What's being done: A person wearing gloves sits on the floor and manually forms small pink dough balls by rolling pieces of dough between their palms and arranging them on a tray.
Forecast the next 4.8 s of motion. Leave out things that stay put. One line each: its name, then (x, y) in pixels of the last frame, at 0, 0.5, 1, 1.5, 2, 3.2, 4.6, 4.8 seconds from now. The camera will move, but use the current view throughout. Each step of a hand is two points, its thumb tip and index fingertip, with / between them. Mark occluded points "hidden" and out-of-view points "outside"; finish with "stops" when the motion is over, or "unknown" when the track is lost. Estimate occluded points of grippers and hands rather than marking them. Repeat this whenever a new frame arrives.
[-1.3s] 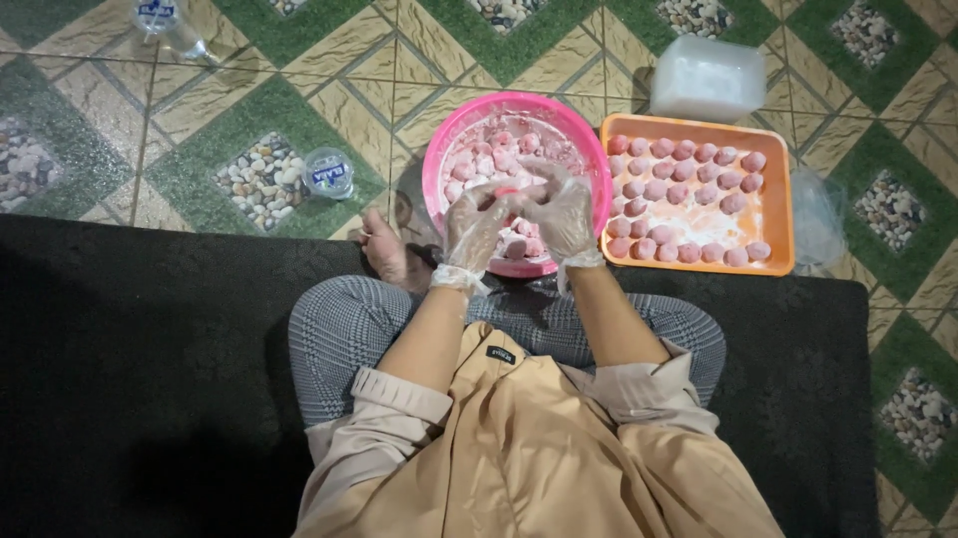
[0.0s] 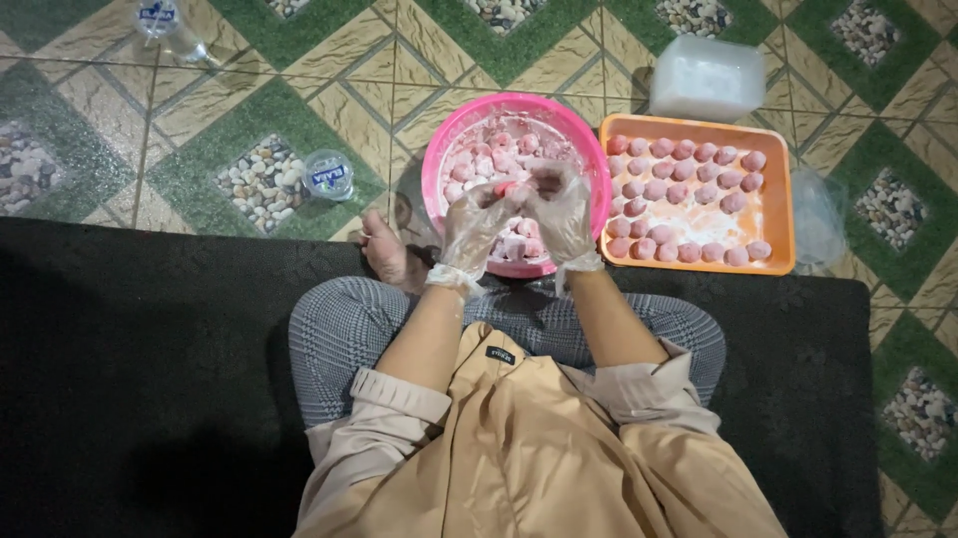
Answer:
left hand: (518, 190)/(509, 191) (492, 190)/(495, 195) (496, 190)/(497, 193) (479, 185)/(484, 186) (494, 199)/(509, 202) (504, 200)/(508, 201) (506, 187)/(502, 175) (494, 185)/(497, 185)
right hand: (514, 188)/(530, 174) (496, 206)/(510, 179) (518, 197)/(519, 193) (510, 204)/(514, 183) (513, 204)/(514, 176) (497, 208)/(506, 184) (537, 181)/(526, 176) (515, 195)/(516, 163)

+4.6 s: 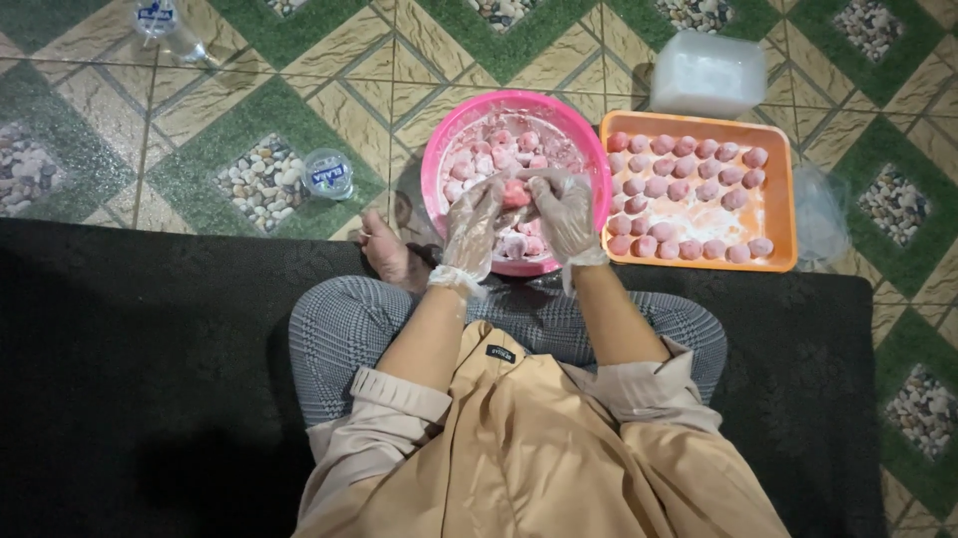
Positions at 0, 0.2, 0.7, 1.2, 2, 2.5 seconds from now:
left hand: (506, 185)/(501, 173) (493, 183)/(497, 183) (498, 201)/(502, 195) (491, 191)/(495, 191) (514, 197)/(510, 185) (509, 197)/(500, 189)
right hand: (537, 178)/(525, 173) (514, 193)/(515, 161) (516, 203)/(520, 187) (535, 180)/(525, 173) (521, 187)/(520, 178) (520, 188)/(526, 195)

